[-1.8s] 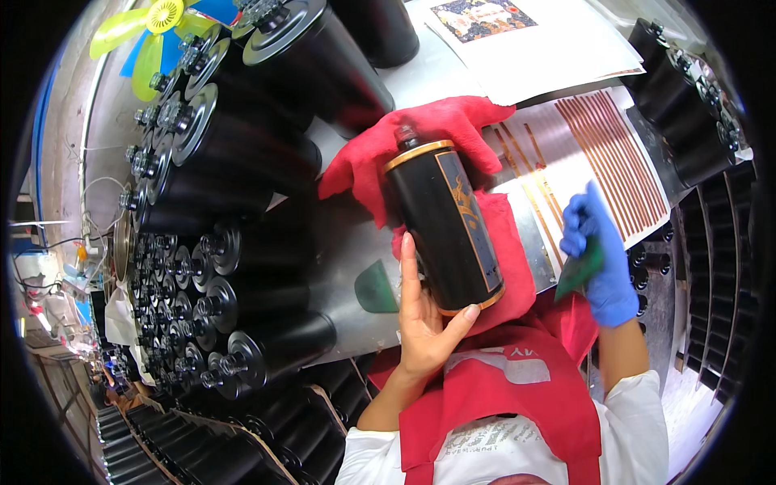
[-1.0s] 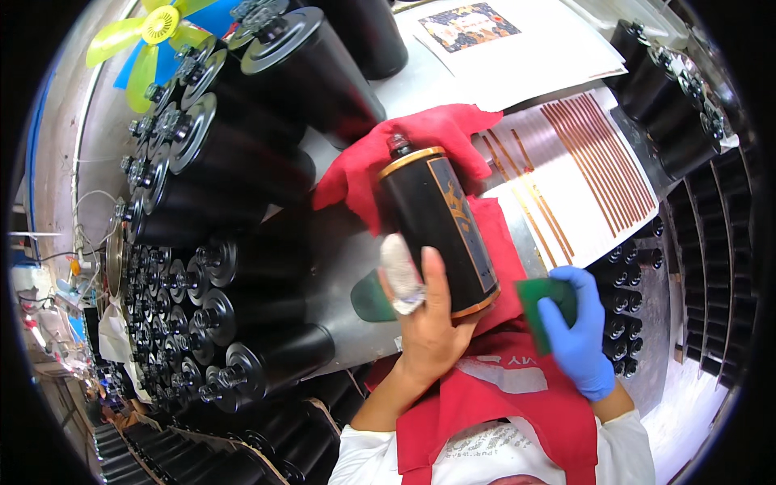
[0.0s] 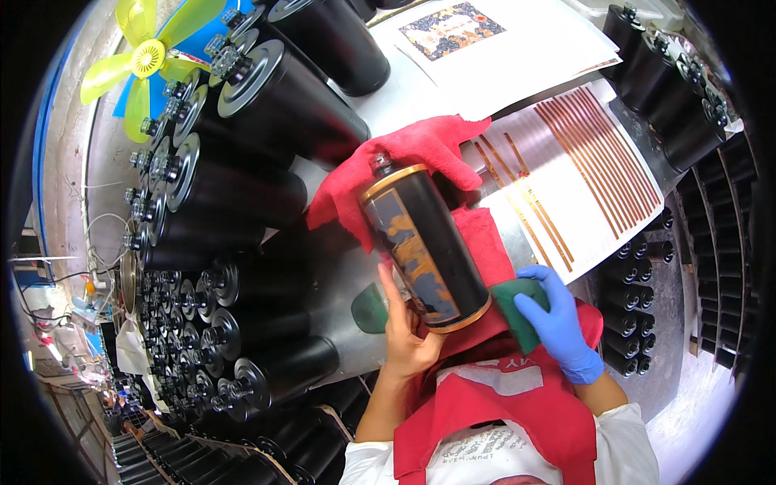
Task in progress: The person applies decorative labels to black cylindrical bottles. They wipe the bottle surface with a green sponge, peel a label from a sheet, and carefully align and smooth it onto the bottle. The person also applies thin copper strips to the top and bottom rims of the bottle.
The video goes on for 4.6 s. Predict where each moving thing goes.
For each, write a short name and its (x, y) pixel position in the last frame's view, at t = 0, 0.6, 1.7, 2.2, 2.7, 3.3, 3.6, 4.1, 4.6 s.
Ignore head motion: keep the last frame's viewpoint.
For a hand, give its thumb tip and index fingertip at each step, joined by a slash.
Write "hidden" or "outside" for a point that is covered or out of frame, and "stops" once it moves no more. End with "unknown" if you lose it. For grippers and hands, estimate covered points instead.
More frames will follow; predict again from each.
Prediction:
black bottle with label and copper rims: (426, 247) (418, 250) (424, 247) (422, 248) (425, 249) (456, 265) (667, 314) (684, 293) hidden
green squeegee card: (519, 309) (514, 309) (525, 315) (498, 334) (534, 291) (519, 178) (700, 357) (681, 311) hidden
left hand: (457, 324)/(378, 268) (450, 321)/(402, 283) (462, 314)/(398, 274) (473, 316)/(401, 274) (453, 327)/(392, 279) (441, 316)/(375, 289) (413, 311)/(377, 303) (461, 274)/(448, 231) (409, 234)/(408, 213)
right hand: (521, 298)/(524, 274) (513, 303)/(519, 276) (515, 317)/(524, 286) (504, 325)/(510, 293) (531, 271)/(531, 253) (431, 185)/(460, 182) (707, 310)/(702, 308) (695, 292)/(693, 298) (662, 291)/(660, 293)

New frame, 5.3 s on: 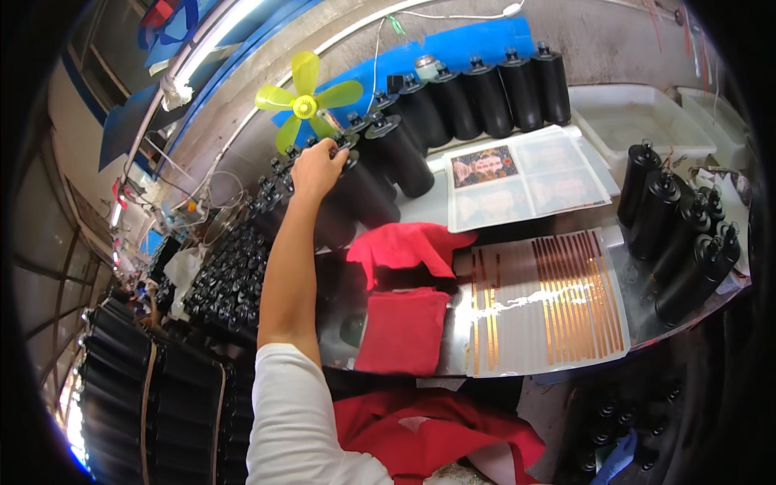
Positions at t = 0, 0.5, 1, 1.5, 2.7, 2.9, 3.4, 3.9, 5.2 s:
black cylindrical bottle without copper rims: (359, 189) (355, 253) (427, 307) (404, 305) (410, 308) (412, 309) (410, 300) (382, 283) (391, 286)
ornate blue and gold label: (484, 166) (484, 166) (484, 166) (484, 166) (515, 176) (514, 168) (487, 149) (396, 233) (386, 300)
green squeegee card: hidden hidden (422, 366) (452, 379) (554, 168) (548, 162) (510, 160) (403, 249) (424, 308)
left hand: (343, 153)/(331, 153) (330, 195)/(324, 199) (392, 325)/(388, 281) (387, 308)/(399, 281) (391, 315)/(405, 290) (392, 316)/(405, 290) (396, 303)/(394, 273) (389, 298)/(356, 243) (373, 279)/(375, 275)
right hand: (629, 436)/(634, 428) (511, 365)/(520, 334) (417, 343)/(437, 306) (464, 347)/(478, 325) (523, 165)/(527, 139) (520, 150)/(527, 139) (487, 127)/(490, 122) (394, 215)/(397, 201) (411, 273)/(417, 272)

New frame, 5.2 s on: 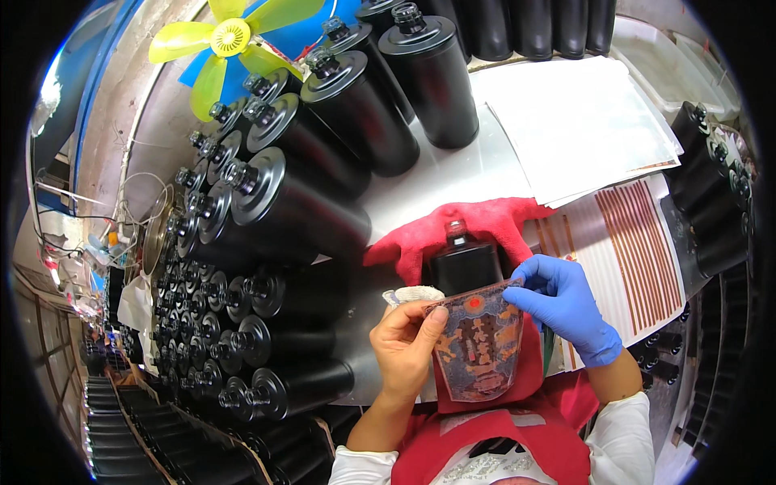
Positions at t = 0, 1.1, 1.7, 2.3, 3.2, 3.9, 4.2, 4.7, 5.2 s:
ornate blue and gold label: (478, 342) (473, 316) (471, 323) (474, 319) stops
green squeegee card: (548, 346) (534, 322) (538, 326) (555, 390) (553, 403) (553, 402) (558, 395) (550, 393) (550, 367)
left hand: (443, 314)/(439, 304) (433, 279)/(429, 279) (411, 272)/(418, 273) (455, 370)/(448, 367) (458, 385)/(450, 385) (453, 381)/(447, 387) (452, 384)/(447, 364) (457, 366)/(427, 314) (475, 373)/(439, 311)
right hand: (508, 294)/(510, 287) (498, 266)/(501, 266) (502, 273)/(502, 276) (516, 360)/(523, 360) (515, 372)/(526, 377) (515, 371)/(527, 376) (521, 368)/(524, 363) (516, 363)/(517, 318) (482, 402)/(514, 320)

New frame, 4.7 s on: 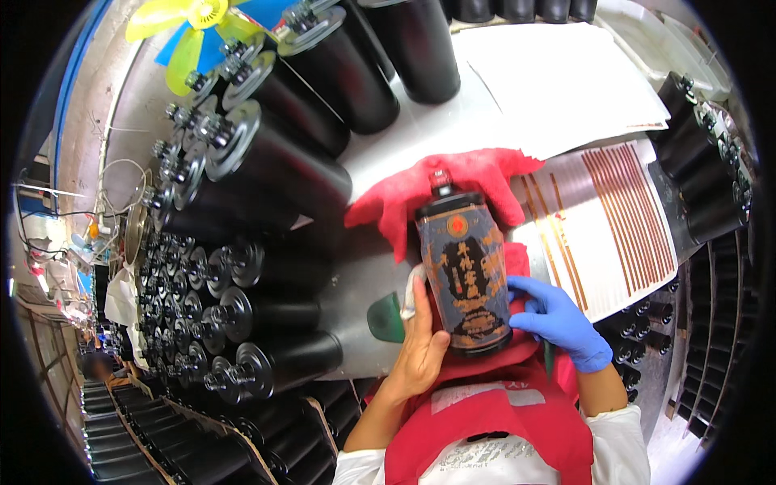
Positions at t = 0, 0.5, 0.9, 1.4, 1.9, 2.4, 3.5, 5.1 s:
black cylindrical bottle without copper rims: (463, 273) (465, 269) (462, 266) (474, 273) (478, 277) (465, 267) (473, 261) (476, 256)
ornate blue and gold label: (466, 275) (469, 277) (472, 279) (485, 282) (489, 285) (468, 280) stops
green squeegee card: (548, 355) (546, 327) (543, 303) (538, 271) (532, 275) (522, 289) (510, 296) (528, 257)
left hand: (449, 329)/(414, 275) (469, 335)/(426, 272) (473, 299)/(417, 239) (428, 227)/(453, 229) (434, 236)/(460, 237) (431, 257)/(405, 222) (447, 270)/(400, 217) (491, 285)/(441, 225)
right hand: (511, 324)/(508, 278) (479, 367)/(505, 278) (483, 310)/(507, 217) (514, 200)/(508, 200) (504, 198)/(508, 203) (481, 220)/(487, 214) (464, 233)/(487, 204) (519, 250)/(518, 223)

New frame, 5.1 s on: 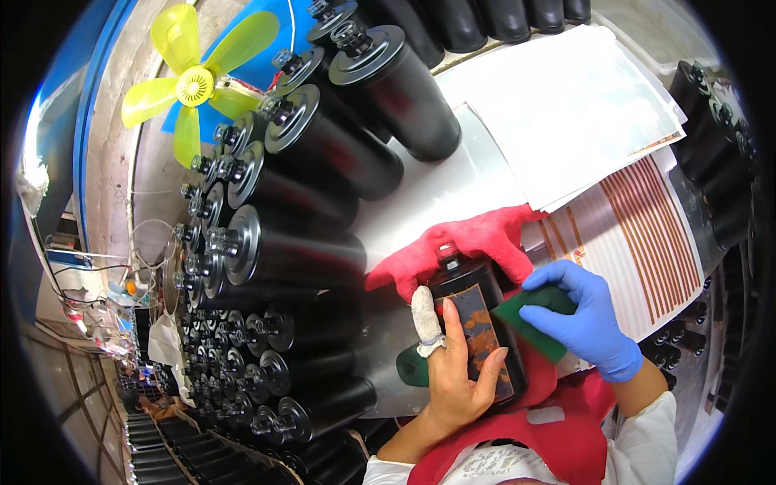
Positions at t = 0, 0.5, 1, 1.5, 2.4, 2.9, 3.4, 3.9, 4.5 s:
green squeegee card: (536, 319) (531, 325) (518, 300) (549, 278) (535, 322) (543, 349) (536, 389) (536, 417) (594, 331)
left hand: (502, 344)/(447, 300) (501, 353)/(446, 305) (513, 348)/(463, 292) (524, 348)/(480, 289) (483, 343)/(430, 292) (488, 346)/(430, 296) (456, 359)/(430, 302) (467, 362)/(440, 300) (447, 362)/(417, 317)
right hand: (527, 313)/(526, 284) (524, 320)/(523, 296) (505, 292)/(504, 266) (553, 262)/(550, 241) (490, 275)/(511, 285) (507, 309)/(518, 311) (519, 343)/(517, 278) (511, 390)/(531, 306) (592, 304)/(577, 301)

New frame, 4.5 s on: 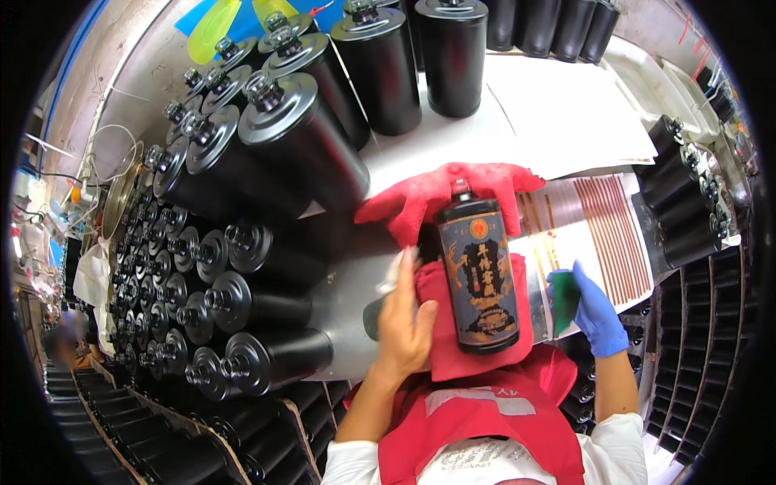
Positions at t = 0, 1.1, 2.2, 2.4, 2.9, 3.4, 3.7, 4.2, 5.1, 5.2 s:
ornate blue and gold label: (479, 279) (479, 279) (479, 279) (479, 279) (479, 279) (479, 279) (479, 279) (474, 276) (500, 277) (504, 274)
green squeegee card: (564, 301) (509, 250) (539, 277) (505, 296) (515, 281) (503, 268) (501, 306) (501, 348) (527, 243) (494, 269)
dark green rounded squeegee card: (375, 319) (455, 248) (413, 302) (463, 310) (422, 313) (384, 309) (384, 319) stops
left hand: (438, 305)/(409, 256) (462, 235)/(446, 223) (408, 287)/(396, 277) (461, 303)/(441, 287) (411, 303)/(401, 291) (376, 299)/(364, 291) (419, 329)/(393, 294) (457, 339)/(439, 296) (478, 343)/(454, 298) (484, 342)/(458, 297)
right hand: (564, 275)/(549, 274) (511, 244)/(517, 212) (535, 271)/(542, 249) (514, 292)/(523, 261) (519, 271)/(524, 248) (516, 282)/(523, 271) (512, 309)/(509, 291) (514, 337)/(516, 327) (522, 276)/(527, 261) (516, 292)/(517, 279)

